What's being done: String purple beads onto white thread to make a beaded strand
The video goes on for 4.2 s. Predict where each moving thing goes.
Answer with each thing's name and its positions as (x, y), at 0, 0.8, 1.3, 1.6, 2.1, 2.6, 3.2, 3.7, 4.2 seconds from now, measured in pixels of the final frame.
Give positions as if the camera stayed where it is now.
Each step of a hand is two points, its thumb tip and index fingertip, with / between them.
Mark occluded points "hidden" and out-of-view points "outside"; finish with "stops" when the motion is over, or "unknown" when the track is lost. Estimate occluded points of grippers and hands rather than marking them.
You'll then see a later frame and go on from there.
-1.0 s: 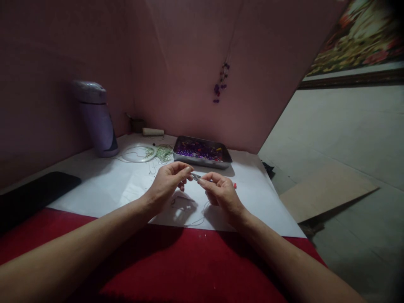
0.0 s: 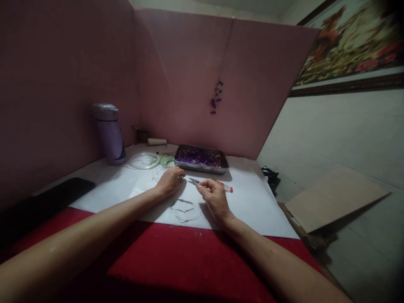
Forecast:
white thread: (191, 215) (191, 211) (185, 212) (185, 213) (187, 211) (190, 204) stops
purple bead: hidden hidden hidden hidden hidden hidden (186, 145) (186, 171) (187, 174)
left hand: (182, 179)/(187, 178) (184, 178)/(187, 176) (175, 174)/(182, 173) (175, 175)/(181, 174) (178, 147)/(182, 149) (179, 151)/(183, 154) (186, 146)/(186, 145) (186, 172)/(188, 170) (188, 172)/(186, 174)
right hand: (198, 185)/(199, 190) (203, 181)/(204, 185) (197, 183)/(199, 188) (190, 181)/(193, 186) (185, 182)/(188, 187) (186, 184)/(186, 189) (189, 179)/(191, 184) stops

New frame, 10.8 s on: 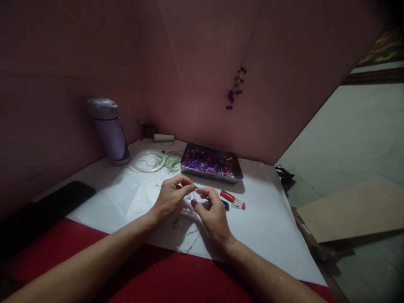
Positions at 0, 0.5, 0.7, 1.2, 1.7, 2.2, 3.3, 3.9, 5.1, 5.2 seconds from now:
white thread: (194, 226) (199, 224) (205, 223) (209, 202) (211, 209) (207, 220) stops
purple bead: (194, 203) (198, 215) (197, 217) (195, 221) hidden hidden hidden hidden hidden hidden
left hand: (195, 186)/(194, 189) (200, 185)/(205, 194) (202, 190)/(212, 206) (203, 206)/(210, 204) (200, 208)/(206, 198) (200, 213)/(206, 207) (203, 215)/(209, 213) (206, 214)/(204, 218) (205, 223)/(204, 225) (207, 218)/(205, 223)
right hand: (195, 200)/(197, 192) (201, 197)/(200, 199) (210, 188)/(210, 191) (226, 178)/(227, 180) (228, 181)/(230, 178) (211, 213)/(208, 219) (213, 216)/(209, 220) (217, 213)/(210, 209) (215, 219)/(211, 221) (216, 218)/(212, 219)

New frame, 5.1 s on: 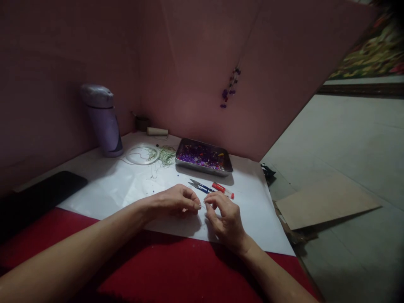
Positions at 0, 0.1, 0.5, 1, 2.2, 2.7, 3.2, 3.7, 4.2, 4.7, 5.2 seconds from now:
white thread: (203, 208) (203, 207) (204, 205) (198, 203) (196, 204) (195, 206) (203, 203) stops
left hand: (200, 209)/(199, 210) (202, 204)/(200, 209) (202, 205)/(204, 207) (200, 194)/(198, 196) (197, 191)/(195, 194) (195, 188)/(192, 190) (200, 198)/(202, 202) (201, 199)/(203, 203) (203, 201)/(204, 203) (202, 201)/(203, 204) (203, 201)/(207, 203)
right hand: (209, 205)/(206, 207) (210, 204)/(206, 205) (210, 202)/(206, 201) (203, 202)/(202, 203) (203, 203)/(202, 183) (207, 207)/(202, 206) (209, 198)/(206, 203) (206, 197)/(206, 202) (205, 201)/(206, 206) stops

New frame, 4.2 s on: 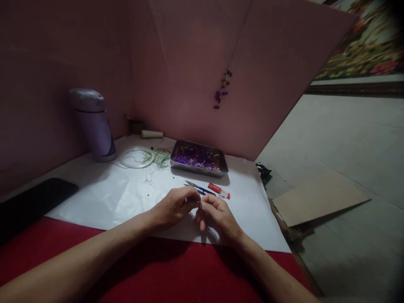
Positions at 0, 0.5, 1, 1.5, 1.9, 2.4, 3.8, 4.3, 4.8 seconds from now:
white thread: (199, 203) (199, 202) (200, 203) (199, 203) (199, 208) (201, 212) (195, 205) (199, 210) (199, 212)
left hand: (198, 203)/(200, 205) (197, 203)/(198, 206) (198, 203)/(202, 204) (198, 198)/(195, 203) (198, 198)/(195, 202) (201, 207)/(197, 212) (191, 187)/(189, 191) (197, 200)/(193, 204) (196, 207)/(195, 208)
right hand: (200, 202)/(201, 208) (199, 202)/(200, 208) (199, 202)/(200, 208) (206, 198)/(202, 200) (205, 205)/(201, 206) (207, 203)/(202, 201) (205, 206)/(197, 202) (214, 206)/(207, 204) (210, 211)/(202, 211)

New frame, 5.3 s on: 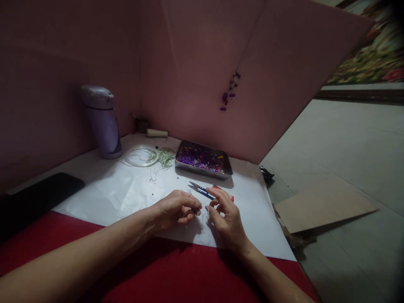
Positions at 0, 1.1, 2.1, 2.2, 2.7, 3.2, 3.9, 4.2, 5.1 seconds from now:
white thread: (204, 215) (211, 208) (194, 213) (194, 215) (205, 210) (208, 212) (200, 214) (200, 215) (204, 217)
left hand: (202, 206)/(201, 209) (204, 219)/(203, 222) (201, 192)/(198, 198) (201, 192)/(198, 197) (205, 207)/(204, 211) (205, 212)/(202, 216) (207, 201)/(204, 206) (204, 192)/(204, 206) (199, 204)/(203, 194)
right hand: (211, 206)/(206, 190) (225, 192)/(222, 193) (195, 218)/(199, 226) (194, 223)/(198, 232) (208, 203)/(206, 202) (214, 201)/(212, 205) (198, 206)/(201, 210) (199, 208)/(204, 212) (206, 204)/(204, 210)

